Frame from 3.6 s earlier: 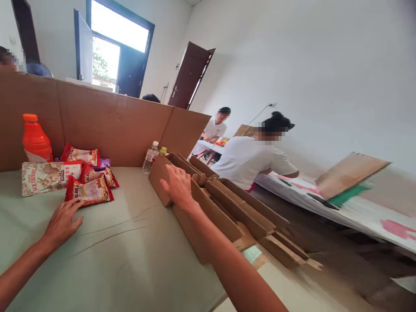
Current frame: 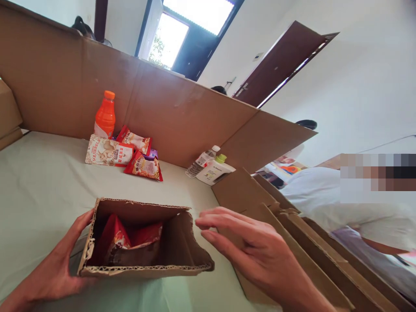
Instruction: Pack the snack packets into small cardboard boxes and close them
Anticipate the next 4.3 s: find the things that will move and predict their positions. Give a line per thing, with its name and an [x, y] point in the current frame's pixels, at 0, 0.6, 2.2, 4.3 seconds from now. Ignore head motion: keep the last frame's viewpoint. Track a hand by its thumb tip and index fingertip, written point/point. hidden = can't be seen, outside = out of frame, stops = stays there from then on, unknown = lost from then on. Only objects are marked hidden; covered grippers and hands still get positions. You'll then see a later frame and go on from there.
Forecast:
small cardboard box: hidden [138, 241] [69, 209] [17, 132]
right hand: [199, 232]/[191, 228] [185, 271]/[184, 229] [142, 212]/[134, 202] [209, 252]/[206, 261]

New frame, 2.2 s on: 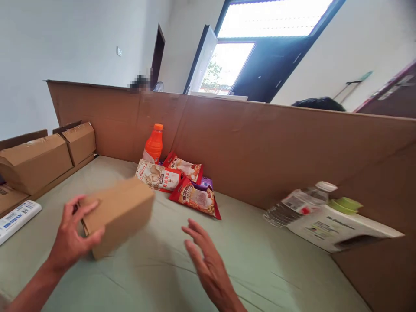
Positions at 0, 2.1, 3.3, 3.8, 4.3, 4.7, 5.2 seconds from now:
small cardboard box: [120, 215] [96, 152] stops
small cardboard box with printed logo: hidden [234, 279] [199, 281] [194, 281] [189, 282] [181, 268] [185, 272]
red snack packet: [196, 198] [196, 198] [196, 198] [191, 189] [377, 196] [163, 260] [187, 269]
left hand: [100, 225]/[98, 205] [145, 271]/[148, 225] [128, 268]/[143, 282] unknown
right hand: [188, 243]/[179, 229] outside [275, 291]/[265, 295] [201, 197]/[197, 192] [301, 221]/[312, 235] [196, 284]/[187, 284] outside/[270, 278]

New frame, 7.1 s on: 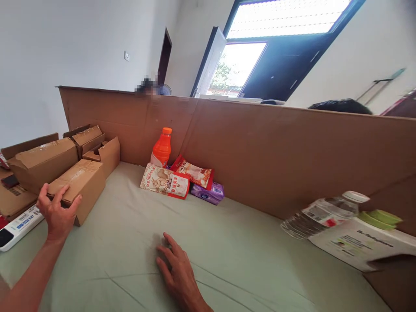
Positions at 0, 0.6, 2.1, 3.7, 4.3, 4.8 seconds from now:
small cardboard box with printed logo: [78, 186] [75, 178] [84, 177] stops
small taped cardboard box: hidden hidden [312, 261] [192, 251] [181, 260] [180, 259]
white snack pouch with red edge: [165, 181] [165, 181] [165, 181] [166, 186] outside hidden
left hand: [75, 196]/[70, 185] [73, 188]/[59, 173] [162, 277]/[164, 244] [146, 238]/[142, 211] [140, 266]/[136, 210] [140, 270]/[138, 211]
right hand: [160, 259]/[154, 250] [160, 261]/[154, 250] [376, 297]/[352, 282] [173, 182]/[173, 181] [259, 284]/[253, 287] outside

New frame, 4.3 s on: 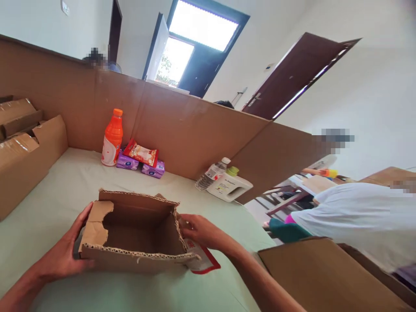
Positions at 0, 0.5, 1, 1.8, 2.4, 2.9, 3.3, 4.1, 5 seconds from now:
small taped cardboard box: [133, 234] [132, 235] [132, 247] [139, 243] [139, 245] [140, 241] [137, 244] [141, 246] [138, 243]
white snack pouch with red edge: [203, 257] [345, 159] [122, 233] [131, 242] [136, 248] [141, 243] [141, 243] [141, 243] hidden
left hand: [96, 254]/[88, 202] [94, 260]/[90, 202] [98, 266]/[96, 208] [98, 269]/[101, 213] [97, 267]/[101, 212] [101, 262]/[101, 211] [100, 263]/[99, 211] [99, 268]/[93, 210] [94, 275]/[115, 242]
right hand: [184, 229]/[181, 233] [274, 191]/[264, 186] [153, 239]/[150, 248] unknown

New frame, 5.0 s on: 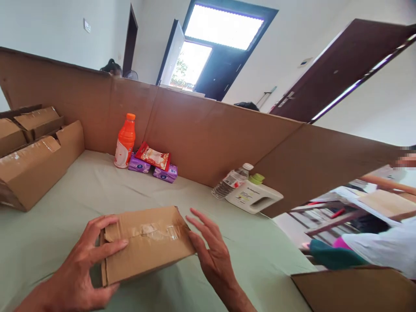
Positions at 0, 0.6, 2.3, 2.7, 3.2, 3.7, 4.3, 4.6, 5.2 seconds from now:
small taped cardboard box: [146, 243] [86, 152] [83, 149] stops
small plain cardboard box: [354, 291] hidden [231, 249] [176, 271] [159, 240] [150, 224] [141, 237] [150, 238] [143, 237]
red and cream snack packet: [153, 157] [153, 157] [153, 157] [153, 157] [153, 157] [151, 156] [186, 211] [145, 224] [121, 224]
left hand: [103, 269]/[123, 239] [86, 158]/[82, 150] [134, 265]/[137, 217] [128, 282]/[126, 214] unknown
right hand: [194, 233]/[183, 221] [153, 242]/[148, 235] [276, 288]/[248, 276] outside [194, 191]/[188, 189] [159, 158]/[158, 157] [188, 217]/[190, 226] [182, 239]/[184, 250] [191, 254]/[181, 236]

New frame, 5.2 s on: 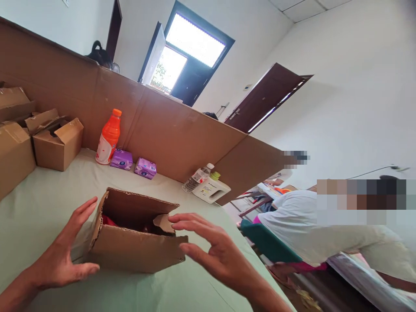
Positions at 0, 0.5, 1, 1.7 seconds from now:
small plain cardboard box: [135, 232] [143, 232] [137, 234] [25, 200]
left hand: [99, 257]/[96, 205] [105, 239]/[108, 206] [110, 246]/[123, 222] [13, 220]/[15, 198]
right hand: [179, 242]/[170, 227] [176, 239]/[175, 219] [164, 246]/[151, 223] [134, 224]/[128, 218]

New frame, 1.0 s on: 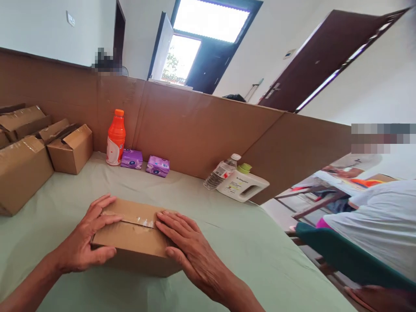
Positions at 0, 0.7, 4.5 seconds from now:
small plain cardboard box: [136, 234] [39, 200] [45, 185]
left hand: [111, 245]/[123, 222] [29, 217]/[28, 198] [87, 177]/[82, 172]
right hand: [168, 250]/[153, 224] [142, 224]/[137, 218] [99, 119]/[97, 124]

